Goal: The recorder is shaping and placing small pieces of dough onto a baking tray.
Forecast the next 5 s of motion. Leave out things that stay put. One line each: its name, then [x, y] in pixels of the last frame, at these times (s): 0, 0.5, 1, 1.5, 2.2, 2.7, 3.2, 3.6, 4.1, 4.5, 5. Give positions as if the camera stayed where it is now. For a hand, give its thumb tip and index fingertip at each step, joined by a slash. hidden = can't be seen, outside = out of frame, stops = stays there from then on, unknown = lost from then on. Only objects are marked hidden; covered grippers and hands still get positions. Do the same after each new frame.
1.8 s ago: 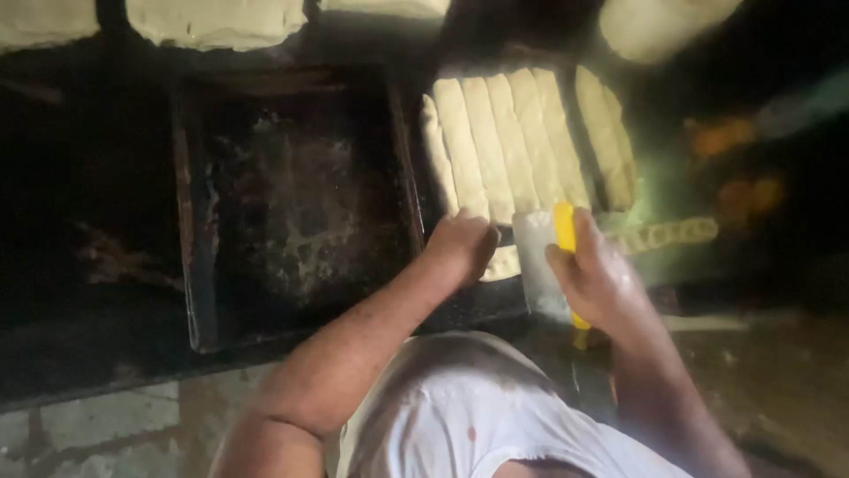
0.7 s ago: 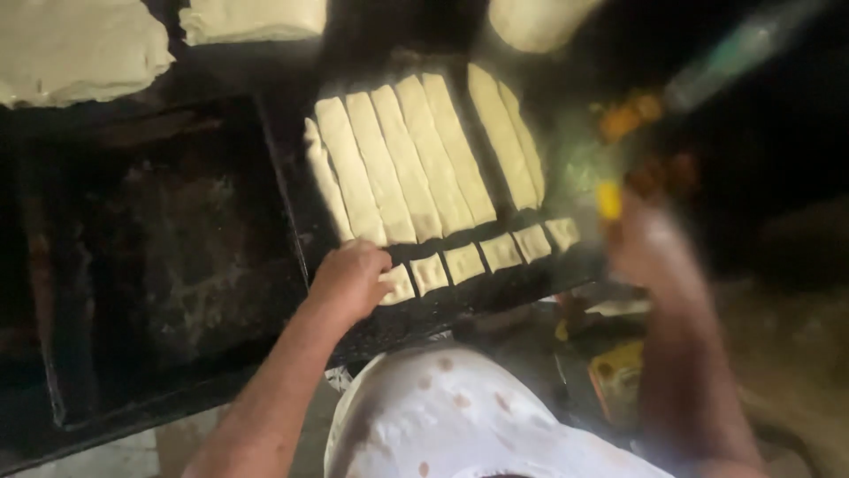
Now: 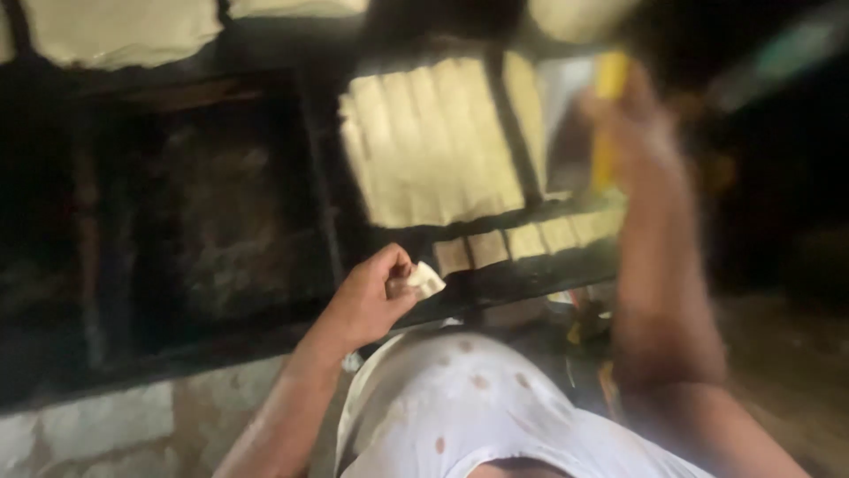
metal dough scraper with yellow handle: [584, 122] [408, 147] stops
small dough piece: [422, 280] [339, 267] [363, 273] [387, 260] [318, 283] [318, 276] [330, 266] [278, 273] stops
small dough piece: [452, 255] [452, 255] [452, 255] [452, 255] [452, 255] [452, 255] [452, 255] [411, 259] [259, 229] [350, 230] [409, 230]
left hand: [416, 292]/[403, 279] [364, 265]/[361, 249] [387, 245]/[407, 241] [422, 271]/[404, 268] [382, 270]/[382, 254] [343, 254]/[338, 232] [358, 270]/[357, 261] [397, 272]/[381, 236] [303, 231]/[303, 217] [374, 231]/[375, 213] [420, 247]/[423, 245]
right hand: [594, 108]/[632, 70] [415, 235]/[407, 222] [412, 287]/[406, 252] [442, 248]/[434, 236] [383, 246]/[372, 232] [402, 234]/[393, 219] [516, 208]/[518, 199] [442, 266]/[446, 249] [420, 201]/[416, 191] [458, 307]/[456, 291] [440, 231]/[445, 209]

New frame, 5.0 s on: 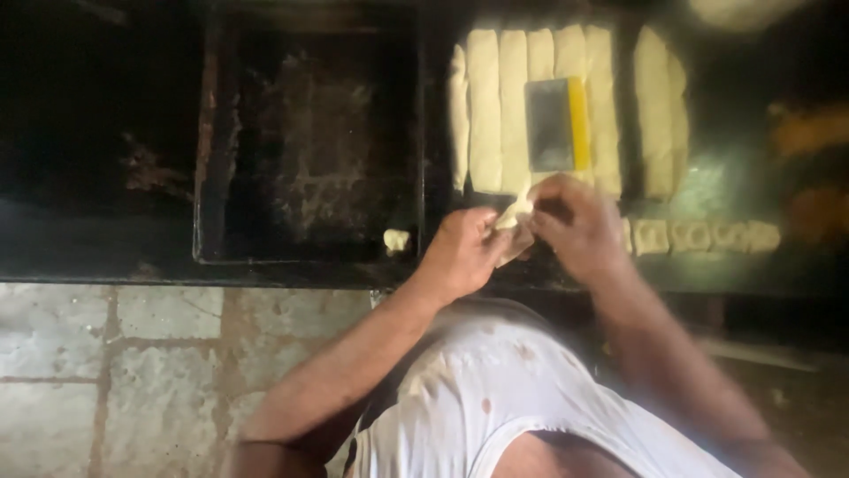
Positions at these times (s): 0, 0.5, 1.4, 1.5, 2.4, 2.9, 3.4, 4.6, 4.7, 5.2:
small dough piece: [513, 215] [496, 220] [438, 221] [434, 226] [376, 251] [365, 246] [353, 241] stops
small dough piece: [577, 236] [577, 236] [577, 236] [577, 236] [577, 236] [578, 230] [395, 192] [517, 218] [512, 213] [465, 212]
left hand: [510, 234]/[512, 232] [492, 220]/[486, 203] [468, 224]/[473, 203] [476, 234]/[469, 228] [397, 250]/[400, 245] [428, 222]/[423, 198] [393, 195]/[391, 176] [500, 229]/[495, 221] [504, 236]/[490, 232] [478, 226]/[484, 200]
right hand: [530, 220]/[540, 199] [534, 251]/[522, 236] [500, 241]/[491, 234] [479, 217]/[464, 189] [585, 192]/[584, 188] [587, 229]/[589, 224] [488, 182]/[487, 181] [520, 215]/[522, 202] [518, 217]/[507, 180] [489, 262]/[501, 237]

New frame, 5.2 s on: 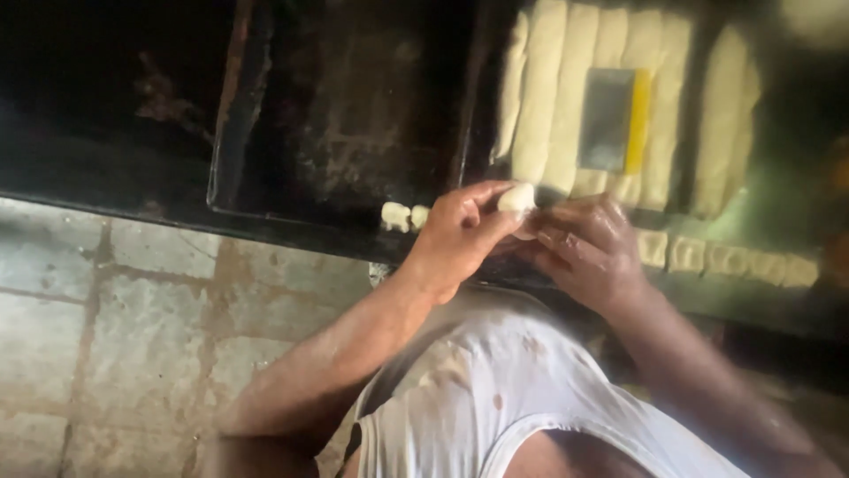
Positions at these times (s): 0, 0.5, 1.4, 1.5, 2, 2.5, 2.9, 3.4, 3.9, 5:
small dough piece: [517, 202] [445, 220] [390, 232] [369, 211] stops
small dough piece: [650, 248] [650, 248] [650, 248] [650, 248] [469, 197] [483, 193] [500, 187] [538, 206] [487, 200] [357, 220]
left hand: [519, 217]/[527, 190] [411, 212]/[394, 163] [392, 218]/[391, 209] [410, 203]/[409, 177] [474, 212]/[478, 202] [481, 200]/[480, 183] [502, 205]/[515, 191] [524, 224]/[501, 222] [498, 220]/[511, 200] [365, 218]/[369, 210]
right hand: [526, 256]/[545, 232] [464, 219]/[465, 196] [713, 238]/[712, 236] [695, 246]/[691, 239] [521, 183]/[524, 167] [520, 205]/[518, 189] [505, 235]/[520, 190] [543, 211]/[536, 198] [510, 238]/[517, 231] [610, 166]/[611, 158]

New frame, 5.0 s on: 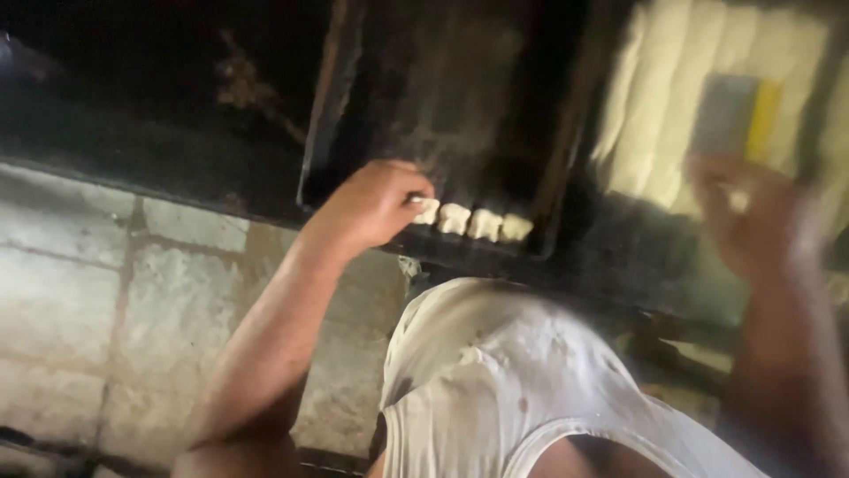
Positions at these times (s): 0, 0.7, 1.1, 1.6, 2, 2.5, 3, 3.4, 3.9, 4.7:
small dough piece: hidden [750, 287] [548, 208] [503, 190] [576, 200] [617, 213] [557, 221] [562, 216] [541, 220] [402, 223]
left hand: [425, 205]/[429, 197] [507, 190]/[515, 160] [548, 227]/[550, 217] [501, 196]/[502, 178] [578, 220]/[583, 207] [611, 220]/[605, 206] [545, 228]/[529, 232] [554, 236]/[534, 216] [543, 231]/[551, 212] [398, 208]/[393, 202]
right hand: [699, 176]/[699, 168] [768, 290]/[781, 276] [602, 204]/[604, 186] [558, 290]/[545, 276] [590, 205]/[592, 190] [626, 205]/[637, 190] [677, 260]/[678, 248] [580, 216]/[577, 209] [560, 259]/[570, 254] [472, 180]/[464, 166]

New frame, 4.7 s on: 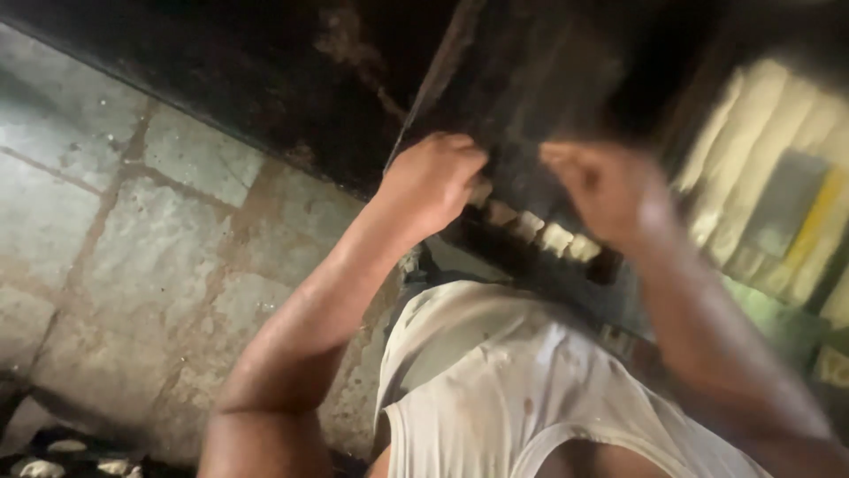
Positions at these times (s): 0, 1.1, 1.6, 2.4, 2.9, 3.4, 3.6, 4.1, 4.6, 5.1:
small dough piece: [478, 193] [448, 174] [472, 167] [514, 162] stops
small dough piece: hidden hidden hidden [819, 323] [731, 280] [724, 236] [743, 244] [725, 219] [693, 237] [662, 255]
left hand: [475, 179]/[470, 172] [444, 155]/[450, 142] [465, 165]/[470, 144] [516, 158]/[523, 110] [694, 289]/[718, 244] [680, 239]/[687, 222] [709, 270]/[703, 244] [677, 228]/[694, 224] [663, 241]/[649, 174] [466, 138]/[471, 100]
right hand: [554, 165]/[546, 152] [766, 284]/[751, 277] unknown

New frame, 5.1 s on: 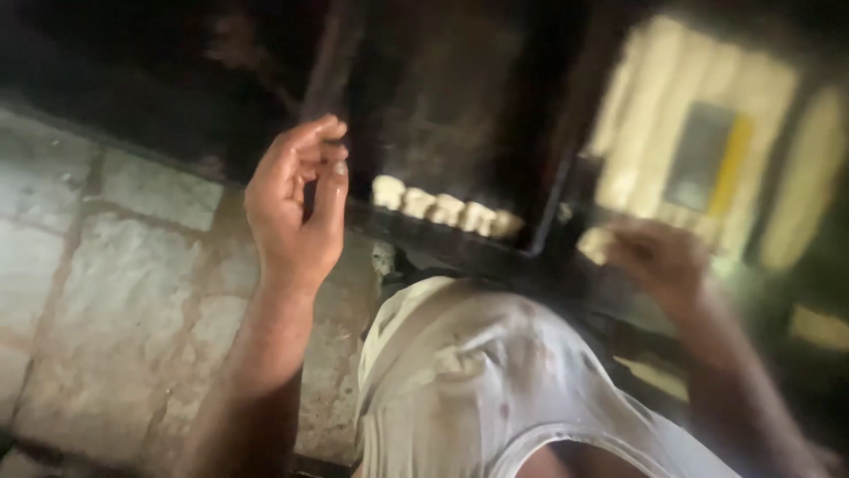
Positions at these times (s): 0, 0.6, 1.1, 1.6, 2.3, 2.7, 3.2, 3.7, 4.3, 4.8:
small dough piece: [596, 244] [479, 217] [367, 191] [338, 195] [332, 178] stops
small dough piece: [811, 325] hidden hidden hidden [706, 315] [602, 247] [628, 254] [576, 222] [459, 172] [579, 191]
left hand: [343, 165]/[337, 125] [376, 193]/[382, 182] [363, 181]/[371, 177] [328, 176]/[340, 177] [578, 278]/[591, 241] [578, 240]/[589, 236] [602, 265]/[594, 248] [565, 237]/[569, 215] [465, 184]/[451, 147] [575, 201]/[565, 163]
right hand: [601, 250]/[605, 230] [490, 193]/[488, 165] unknown

